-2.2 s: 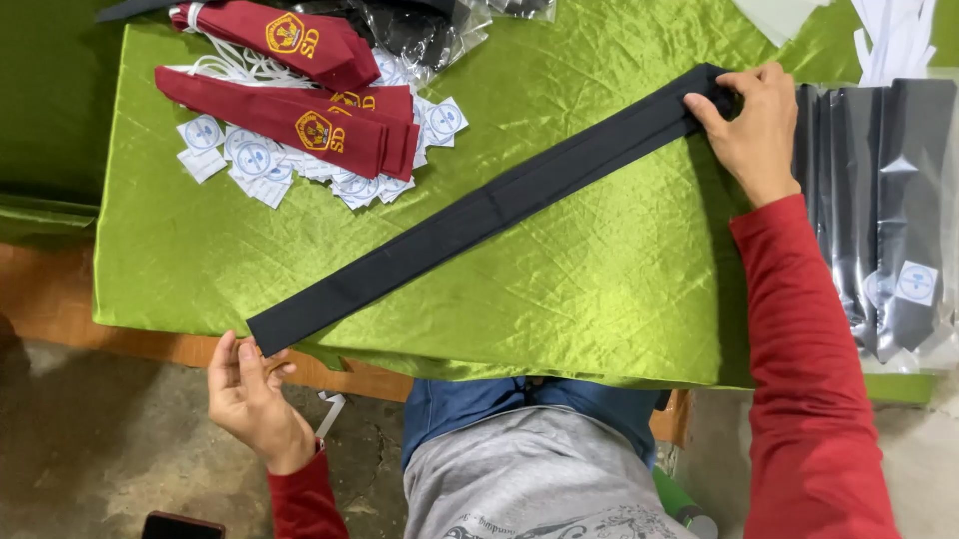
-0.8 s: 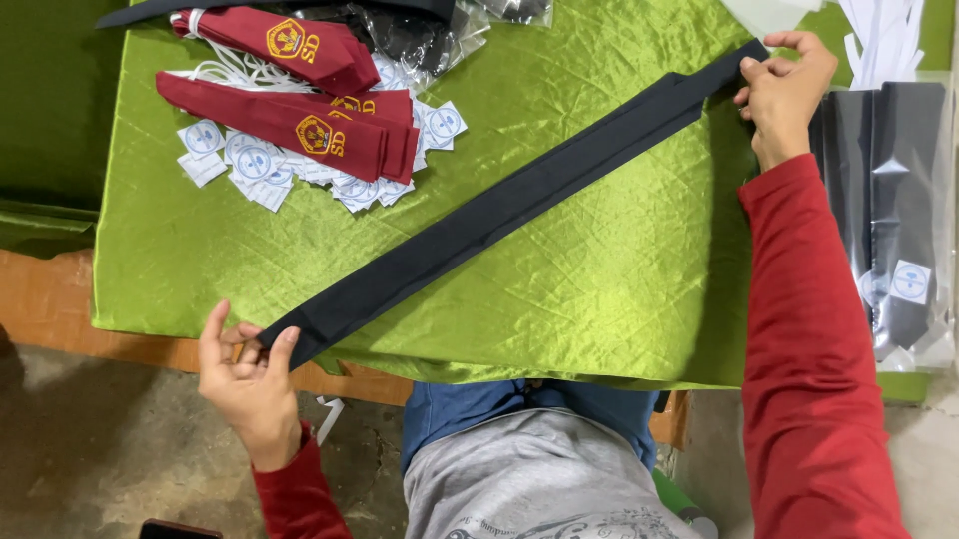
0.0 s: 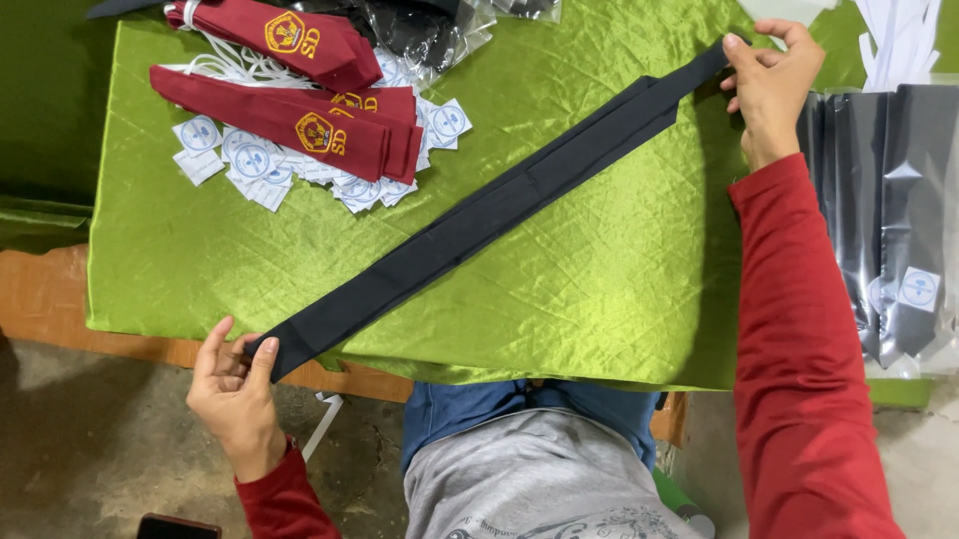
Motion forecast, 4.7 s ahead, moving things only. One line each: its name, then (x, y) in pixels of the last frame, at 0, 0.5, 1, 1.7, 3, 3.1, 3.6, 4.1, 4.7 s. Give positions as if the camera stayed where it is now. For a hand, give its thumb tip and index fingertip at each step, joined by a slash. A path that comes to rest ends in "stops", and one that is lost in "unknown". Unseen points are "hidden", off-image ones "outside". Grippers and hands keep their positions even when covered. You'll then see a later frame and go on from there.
black necktie: (487, 214) (478, 220) (475, 222) (471, 222) (465, 221) (468, 219) (473, 219) (482, 208) (465, 221)
left hand: (274, 339)/(228, 317) (278, 341)/(233, 318) (280, 344)/(232, 320) (279, 347)/(231, 321) (591, 201)/(587, 161) (583, 205)/(579, 166) (585, 209)/(578, 165) (303, 330)/(278, 316) (290, 353)/(272, 345)
right hand: (728, 37)/(753, 28) (680, 78)/(719, 24) (681, 134)/(650, 117) (634, 125)/(632, 116) (612, 153)/(622, 100) (611, 150)/(626, 97) (623, 138)/(641, 91) (616, 139)/(650, 80) (605, 147)/(630, 88)

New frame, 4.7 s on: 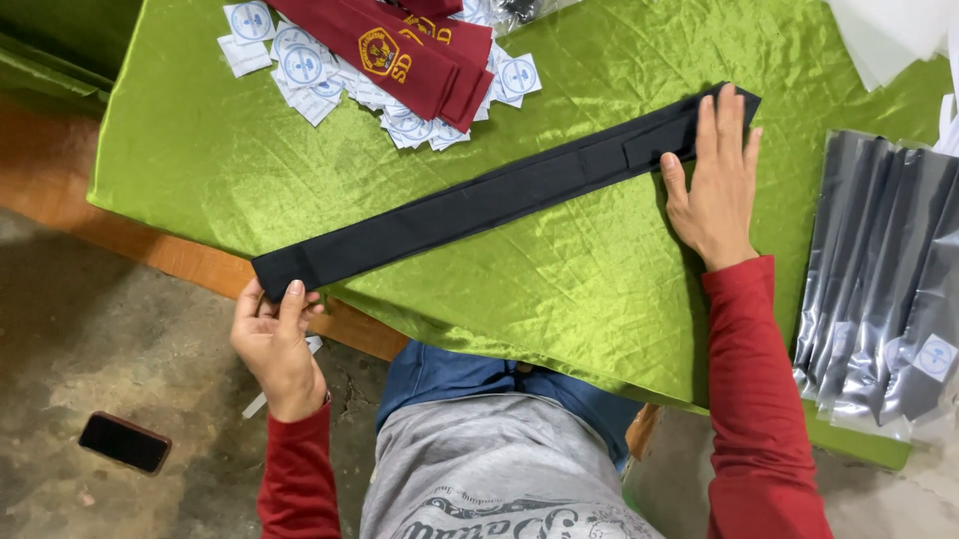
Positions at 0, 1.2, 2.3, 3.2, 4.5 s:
black necktie: (509, 190) (706, 110) (631, 141) stops
left hand: (297, 282)/(279, 270) (628, 192)/(653, 145) (532, 209)/(546, 189) (526, 200)/(526, 208) (494, 203)/(555, 190)
right hand: (667, 150)/(710, 95) (799, 71)/(809, 63) (750, 99)/(760, 88) (741, 106)/(744, 108) (729, 106)/(736, 103)

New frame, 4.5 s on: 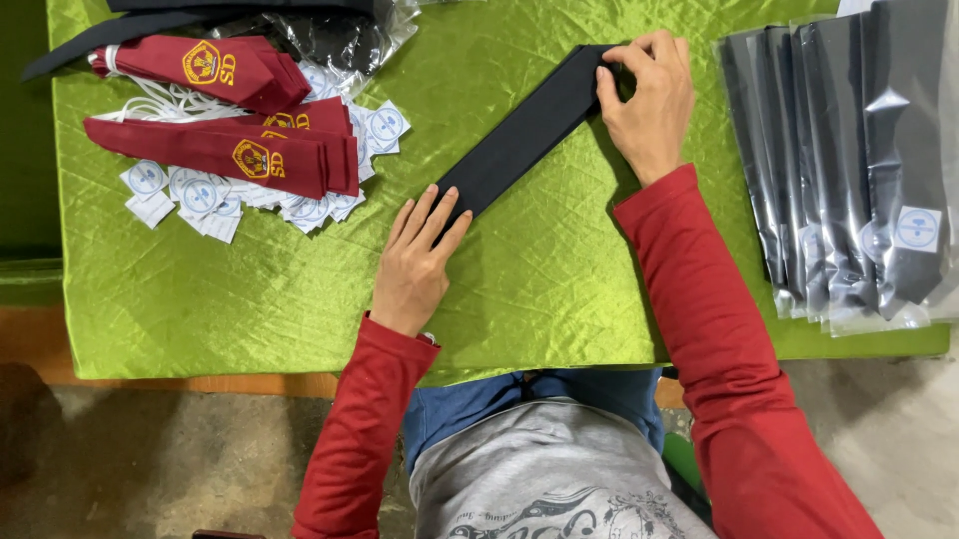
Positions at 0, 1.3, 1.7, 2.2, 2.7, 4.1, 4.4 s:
black necktie: (521, 141) (510, 150) (520, 143) (583, 114) (574, 171) (573, 175) (571, 188)
left hand: (422, 245)/(468, 213) (418, 245)/(439, 221) (436, 238)/(440, 209) (481, 247)/(474, 214) (559, 288)/(524, 249) (619, 354)/(597, 247) (620, 369)/(592, 255)
right hand: (604, 65)/(609, 60) (628, 107)/(570, 83) (625, 78)/(601, 65) outside (588, 48)/(604, 11) (521, 186)/(518, 118) (529, 114)/(540, 49)

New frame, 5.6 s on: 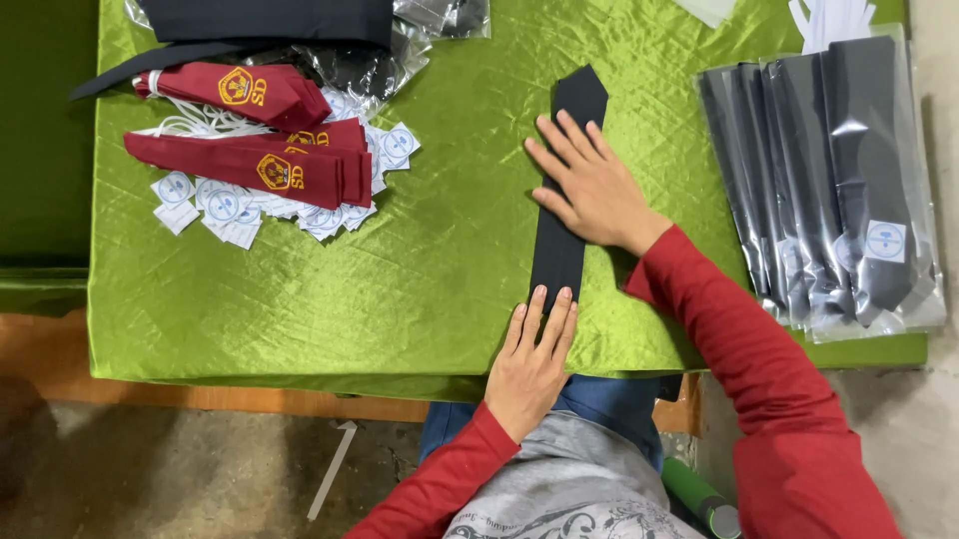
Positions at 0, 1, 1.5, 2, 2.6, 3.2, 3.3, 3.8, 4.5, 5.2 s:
white square label with blue logo: (397, 144) (397, 144) (397, 144) (397, 144) (397, 141) (427, 109) (504, 102) (572, 107) (592, 103) (577, 116)
left hand: (575, 357)/(575, 304) (603, 373)/(582, 311) (576, 340)/(582, 307) (529, 407)/(539, 399) (403, 164)/(392, 130) (445, 116)/(429, 91) (506, 106)/(495, 70) (567, 97)/(579, 120) (553, 117)/(560, 119) (538, 139)/(518, 105)
right hand: (531, 194)/(523, 143) (585, 74)/(570, 58) (593, 66)/(591, 39) (709, 15)/(721, 14) (647, 71)/(640, 52) (644, 65)/(639, 52) (644, 59)/(638, 51) (583, 102)/(589, 115) (590, 89)/(594, 81) (645, 71)/(620, 47)

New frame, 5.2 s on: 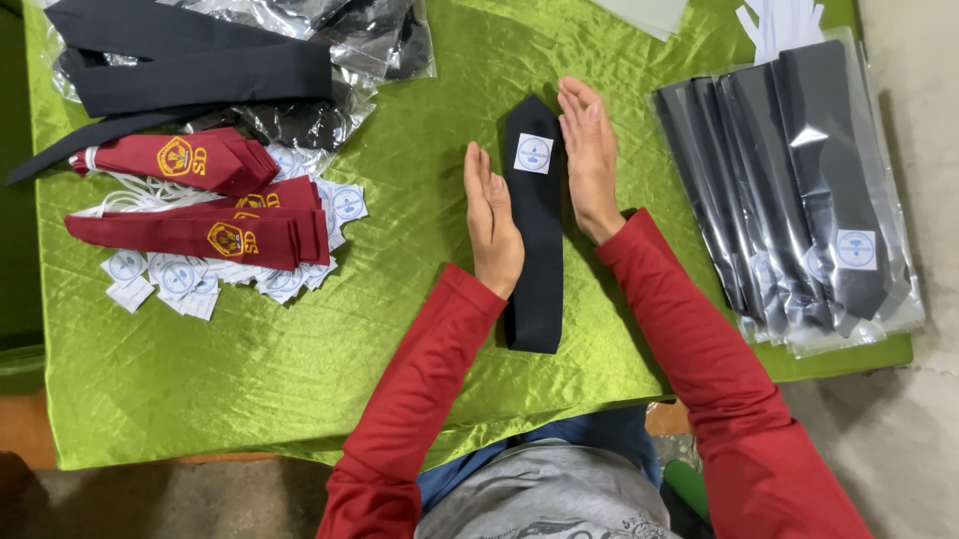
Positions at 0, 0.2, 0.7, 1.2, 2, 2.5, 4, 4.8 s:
clear plastic sleeve: hidden hidden hidden hidden hidden hidden (574, 31) (539, 38)
left hand: (496, 181)/(474, 146) (502, 187)/(479, 153) (543, 182)/(539, 131) (548, 199)/(553, 154) (553, 201)/(552, 158) (554, 201)/(544, 161) (491, 127)/(493, 107) (510, 68)/(489, 36)
right hand: (596, 106)/(570, 79) (616, 107)/(569, 77) (623, 105)/(562, 72) (523, 277)/(527, 226) (486, 457)/(474, 353) (646, 80)/(639, 57) outside/(600, 35) (573, 70)/(568, 66)

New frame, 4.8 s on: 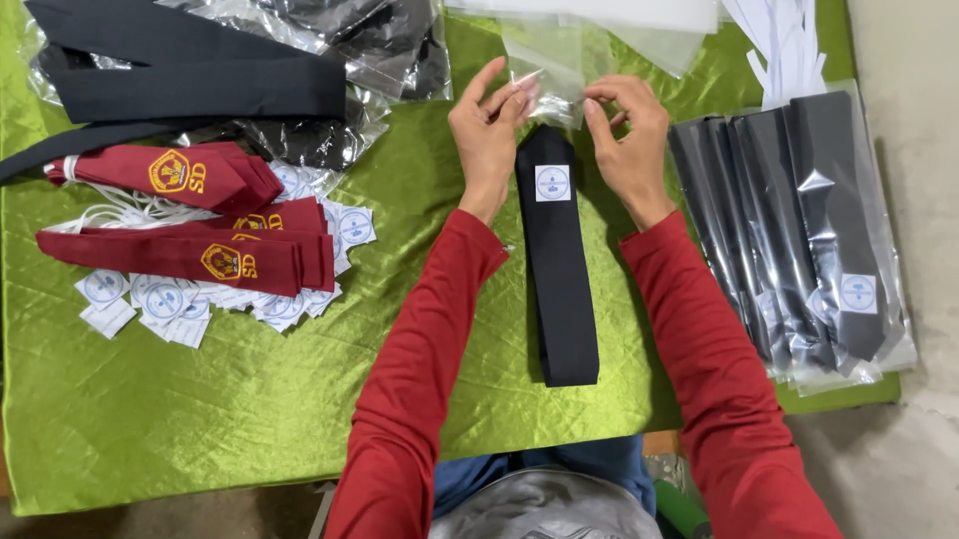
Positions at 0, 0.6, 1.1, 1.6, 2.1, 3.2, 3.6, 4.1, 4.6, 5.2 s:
black necktie: (559, 258) (559, 258) (559, 258) (556, 258) (558, 254) (555, 232) stops
white square label with blue logo: (553, 183) (553, 183) (553, 183) (544, 190) (542, 186) (557, 157) (558, 159) (560, 153) (560, 149) (550, 158)
clear plastic sleeve: (554, 67) (557, 71) (536, 67) (533, 70) (532, 64) (546, 60) (543, 62) (543, 61) (539, 61) (529, 64)
left hand: (523, 94)/(502, 61) (553, 114)/(520, 58) (517, 110)/(516, 85) (518, 108)/(510, 74) (519, 107)/(507, 75) (510, 125)/(522, 79) (507, 118)/(510, 65) (514, 132)/(526, 72) (512, 136)/(533, 84) (523, 118)/(481, 64)
right hand: (589, 101)/(584, 98) (579, 96)/(588, 106) (551, 116)/(569, 103) (534, 174)/(571, 161) (534, 161)/(563, 132) (557, 130)/(583, 97) (552, 137)/(580, 88) (557, 128)/(588, 84) (560, 126)/(561, 116) (546, 132)/(556, 118)

